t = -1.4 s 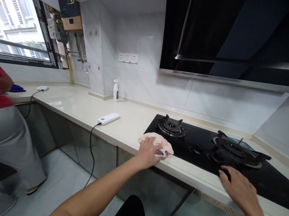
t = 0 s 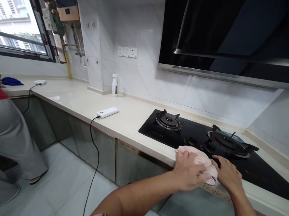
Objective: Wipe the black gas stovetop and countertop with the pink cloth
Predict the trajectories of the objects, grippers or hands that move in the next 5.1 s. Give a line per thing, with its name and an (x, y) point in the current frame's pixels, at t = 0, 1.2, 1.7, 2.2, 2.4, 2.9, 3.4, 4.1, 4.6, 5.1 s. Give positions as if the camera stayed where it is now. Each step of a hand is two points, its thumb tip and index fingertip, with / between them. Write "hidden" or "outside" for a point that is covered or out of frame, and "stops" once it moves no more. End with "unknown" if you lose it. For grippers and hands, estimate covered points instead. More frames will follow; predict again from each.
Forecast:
pink cloth: (199, 163) (127, 138) (188, 164) (126, 138) (114, 134) (112, 132) (117, 134) (177, 152) (156, 148) (193, 164)
left hand: (209, 180)/(204, 168) (129, 148)/(129, 137) (189, 179)/(191, 167) (123, 145)/(125, 137) (111, 139)/(113, 131) (108, 136)/(111, 131) (115, 138)/(119, 132) (177, 171)/(185, 164) (147, 132)/(146, 128) (145, 131)/(143, 127)

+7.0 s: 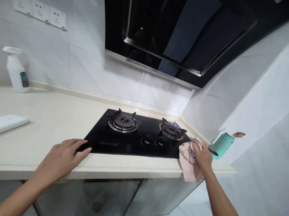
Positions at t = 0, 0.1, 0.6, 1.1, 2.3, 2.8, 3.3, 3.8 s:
pink cloth: (190, 160) (191, 155) (187, 154) (187, 145) (120, 159) (120, 158) (120, 158) (130, 161)
right hand: (192, 142)/(194, 142) (193, 139)/(196, 137) (185, 147)/(186, 143) (185, 137)/(188, 138) (115, 159)/(114, 147) (115, 160)/(113, 147) (116, 159)/(113, 147) (133, 163)/(127, 154)

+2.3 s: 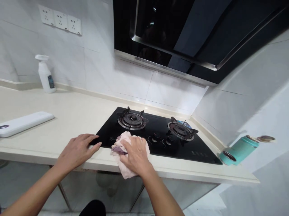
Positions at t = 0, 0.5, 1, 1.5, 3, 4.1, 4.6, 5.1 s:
pink cloth: (127, 154) (127, 154) (127, 154) (137, 158) hidden (157, 128) (150, 135) (142, 136)
right hand: (123, 155)/(122, 143) (123, 155)/(121, 143) (124, 155)/(122, 143) (140, 160)/(134, 150) unknown

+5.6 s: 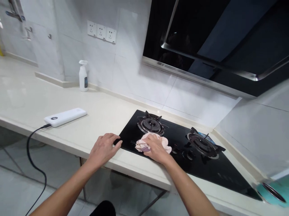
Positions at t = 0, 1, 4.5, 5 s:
pink cloth: (153, 144) (169, 171) hidden hidden
right hand: (145, 151)/(140, 143) (165, 165)/(169, 167) unknown

